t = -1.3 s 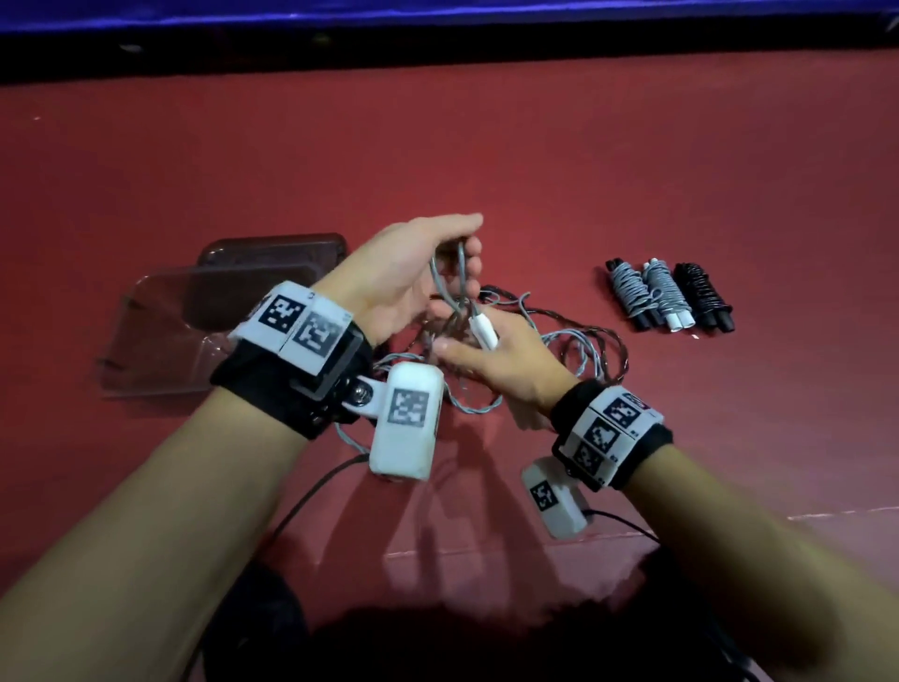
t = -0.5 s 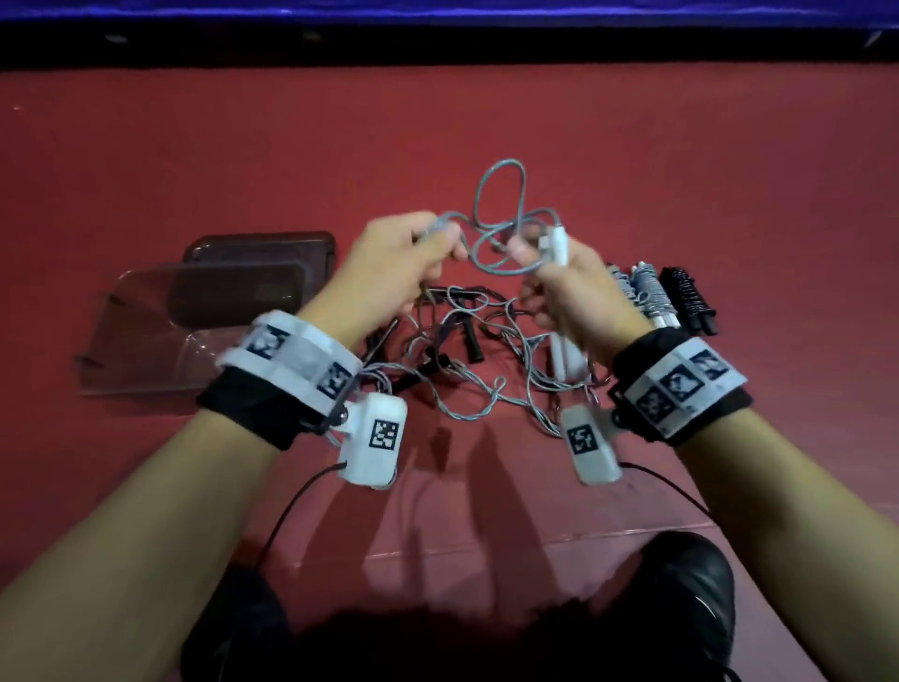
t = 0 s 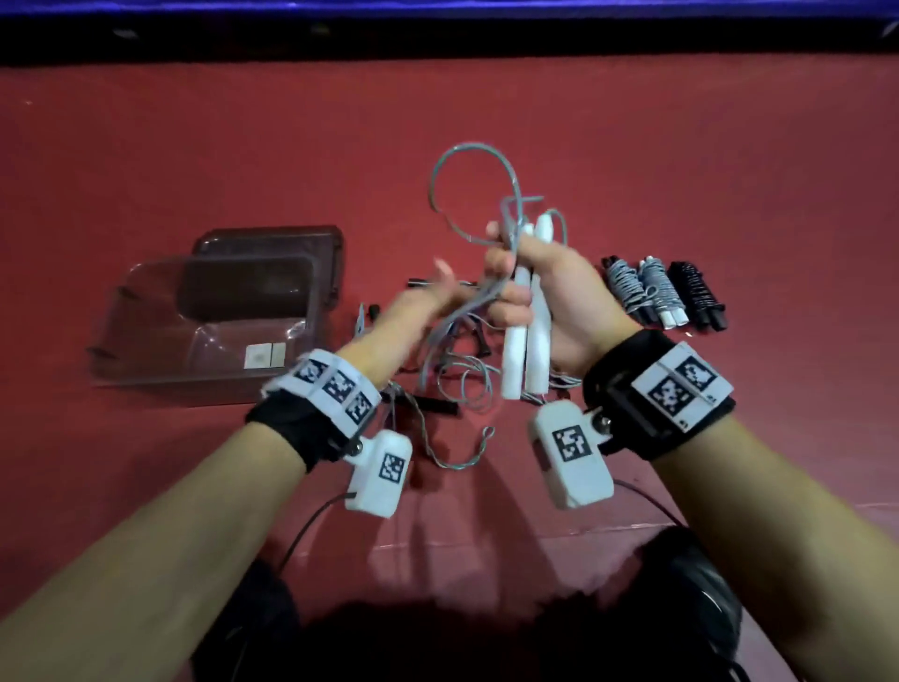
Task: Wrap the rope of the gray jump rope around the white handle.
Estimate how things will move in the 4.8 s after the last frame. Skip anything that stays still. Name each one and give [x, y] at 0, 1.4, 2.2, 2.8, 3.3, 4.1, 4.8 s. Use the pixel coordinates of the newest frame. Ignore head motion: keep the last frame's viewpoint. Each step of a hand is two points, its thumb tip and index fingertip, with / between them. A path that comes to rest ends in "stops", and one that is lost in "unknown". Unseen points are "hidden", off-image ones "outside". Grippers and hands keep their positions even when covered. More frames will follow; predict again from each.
gray jump rope with white handles: [527, 309] [446, 344] [372, 270] [425, 332] [424, 342] [442, 352] [440, 379]
left hand: [451, 254]/[479, 317] [494, 304]/[485, 342] [393, 215]/[404, 228] [473, 295]/[476, 314] [463, 289]/[480, 305] [473, 299]/[450, 298] [487, 344]/[463, 334]
right hand: [498, 239]/[492, 238] [490, 268]/[473, 249] [508, 287]/[523, 313] [483, 303]/[486, 243] [508, 264]/[478, 257] [476, 322]/[458, 317] [470, 318]/[481, 342]

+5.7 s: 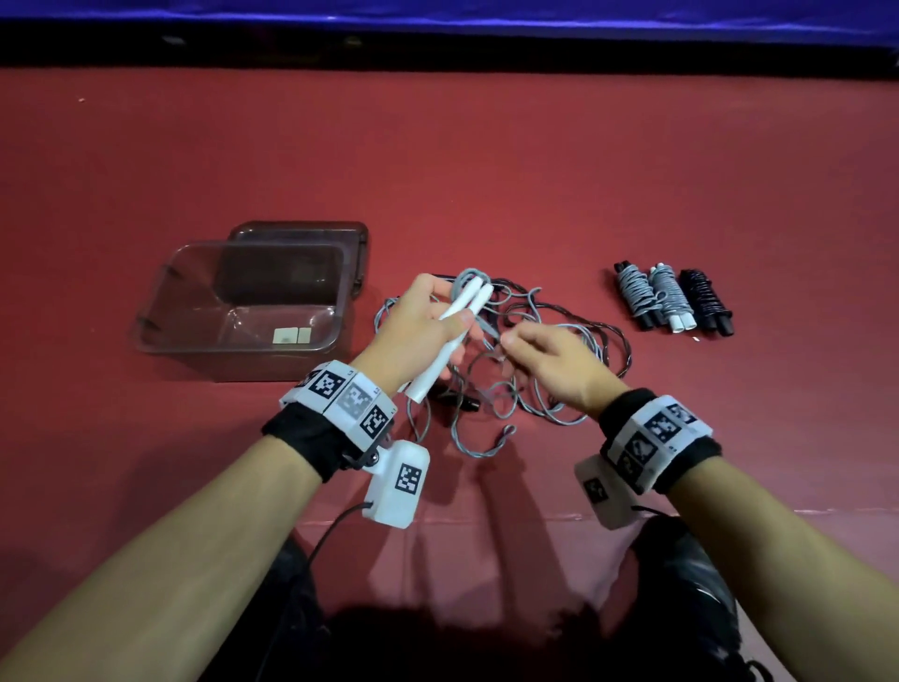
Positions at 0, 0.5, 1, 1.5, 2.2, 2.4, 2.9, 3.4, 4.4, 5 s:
gray jump rope with white handles: [449, 335] [404, 325] [440, 352] [450, 320] [484, 372] [450, 317] [433, 347] [435, 324] [515, 361] [488, 332]
left hand: [469, 315]/[458, 305] [422, 306]/[408, 298] [462, 348]/[462, 333] [477, 310]/[479, 291] [493, 391]/[500, 373] [472, 312]/[471, 296] [454, 324]/[450, 323] [454, 302]/[461, 307] [532, 384]/[528, 324] [515, 324]/[529, 272]
right hand: [501, 335]/[508, 359] [476, 349]/[468, 349] [508, 314]/[504, 303] [520, 298]/[509, 330] [520, 327]/[527, 327] [508, 302]/[497, 338] [486, 365]/[493, 392] [543, 315]/[533, 345] [517, 316]/[537, 328] [507, 341]/[508, 391]

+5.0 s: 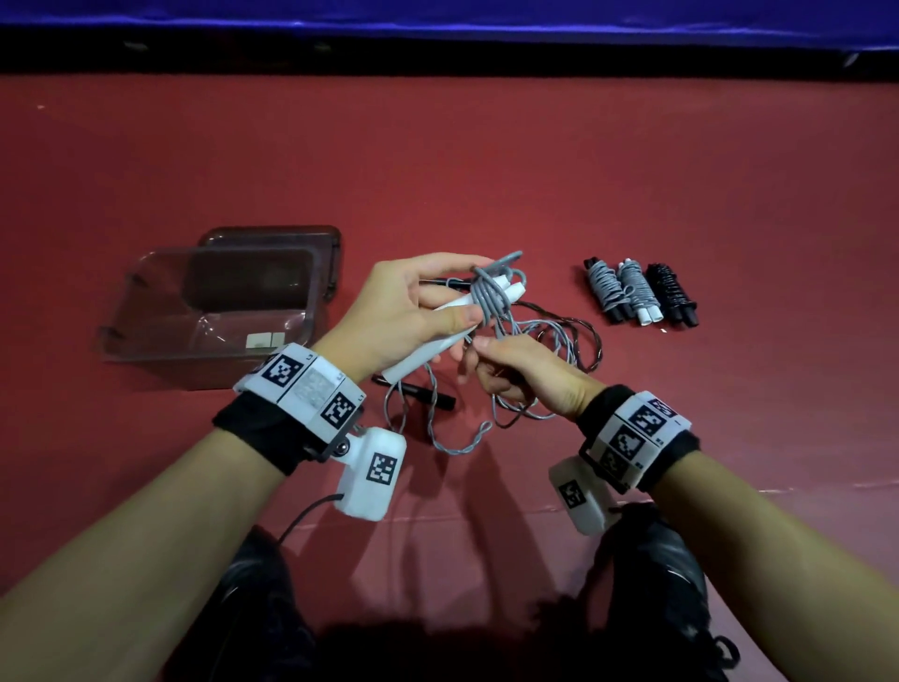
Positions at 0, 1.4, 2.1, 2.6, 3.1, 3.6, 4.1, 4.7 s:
gray jump rope with white handles: [452, 328] [400, 302] [404, 305] [450, 372] [409, 315] [455, 374] [467, 342] [450, 318]
left hand: [477, 319]/[489, 268] [419, 301]/[432, 270] [429, 295]/[443, 272] [455, 393]/[458, 392] [426, 295]/[422, 268] [469, 394]/[481, 384] [485, 339]/[472, 293] [470, 296]/[480, 267]
right hand: [471, 336]/[477, 386] [551, 282]/[533, 283] [454, 299]/[441, 331] [471, 369]/[477, 345] [468, 321]/[456, 342] [471, 384]/[463, 365] [482, 313]/[486, 328] [474, 267]/[483, 324]

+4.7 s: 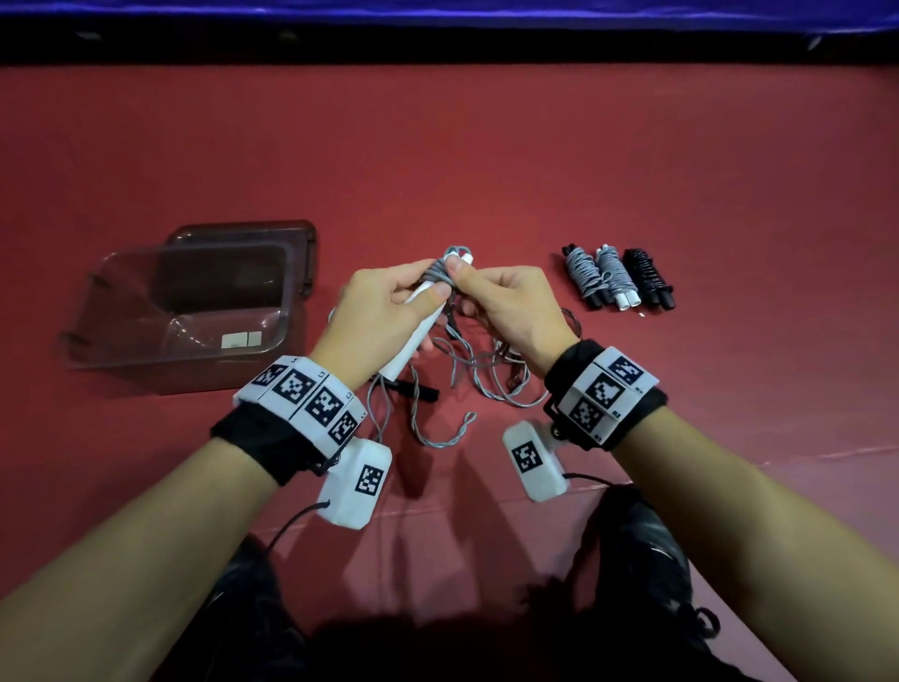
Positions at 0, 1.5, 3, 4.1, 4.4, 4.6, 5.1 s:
gray jump rope with white handles: [427, 309] [432, 325] [406, 310] [443, 339] [420, 321] [419, 314] [427, 305]
left hand: [446, 286]/[455, 256] [432, 341]/[417, 320] [414, 321]/[392, 304] [461, 316]/[445, 308] [429, 288]/[417, 295] [422, 281]/[418, 291] [428, 308]/[434, 281]
right hand: [448, 256]/[461, 314] [455, 315]/[449, 324] [426, 345]/[453, 351] [465, 330]/[471, 334] [474, 268]/[437, 325] [428, 320]/[451, 357] [438, 313]/[435, 321]

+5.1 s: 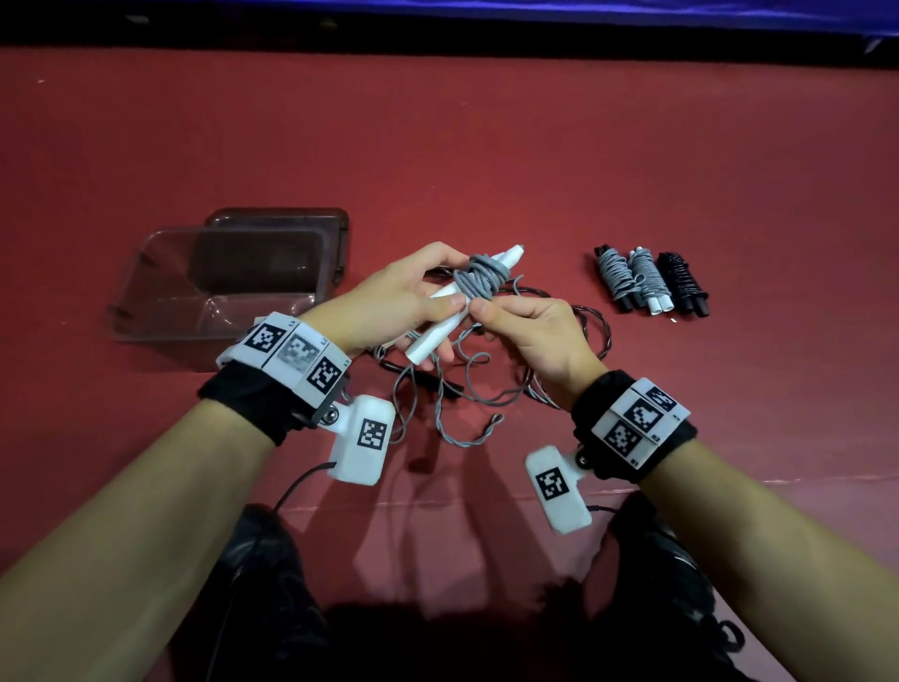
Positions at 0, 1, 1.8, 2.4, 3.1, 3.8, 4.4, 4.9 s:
gray jump rope with white handles: [466, 298] [471, 364] [504, 334] [451, 304] [520, 340] [482, 305] [439, 294] [479, 379]
left hand: [467, 300]/[475, 274] [462, 371]/[454, 339] [502, 326]/[505, 297] [451, 318]/[447, 294] [492, 347]/[516, 279] [468, 324]/[475, 301] [438, 312]/[440, 289] [453, 380]/[449, 346]
right hand: [477, 306]/[473, 314] [461, 359]/[465, 337] [493, 354]/[495, 373] [448, 338]/[454, 341] [498, 330]/[503, 332] [482, 304]/[482, 353] [447, 349]/[471, 377] [463, 350]/[461, 347]

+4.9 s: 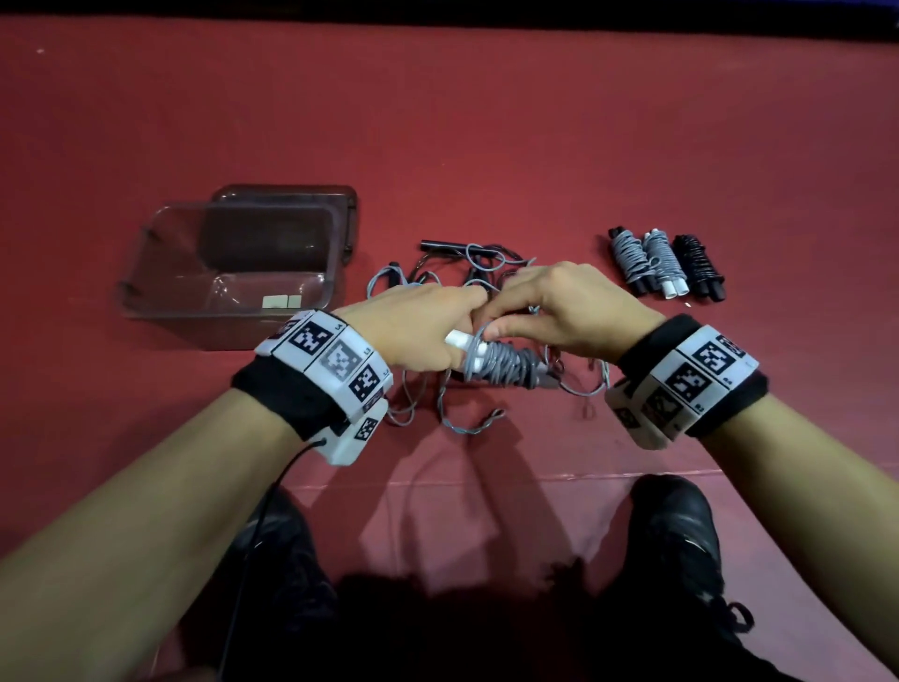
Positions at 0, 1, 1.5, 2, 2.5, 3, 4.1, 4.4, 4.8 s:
gray jump rope with white handles: [494, 360] [507, 349] [489, 309] [480, 312] [486, 289] [493, 302] [498, 290] [490, 297] [489, 294]
left hand: [467, 360]/[464, 326] [478, 333]/[491, 284] [536, 375]/[506, 213] [521, 364]/[505, 242] [493, 320]/[503, 275] [498, 317]/[518, 287] [490, 299]/[509, 266] [477, 297]/[515, 271] [492, 288]/[469, 259]
right hand: [480, 330]/[477, 327] [506, 326]/[472, 351] [498, 277]/[482, 302] [493, 283]/[471, 308] [505, 275]/[506, 284] [517, 283]/[513, 218] [524, 257]/[514, 243] [517, 272]/[502, 254] [511, 270]/[497, 275]

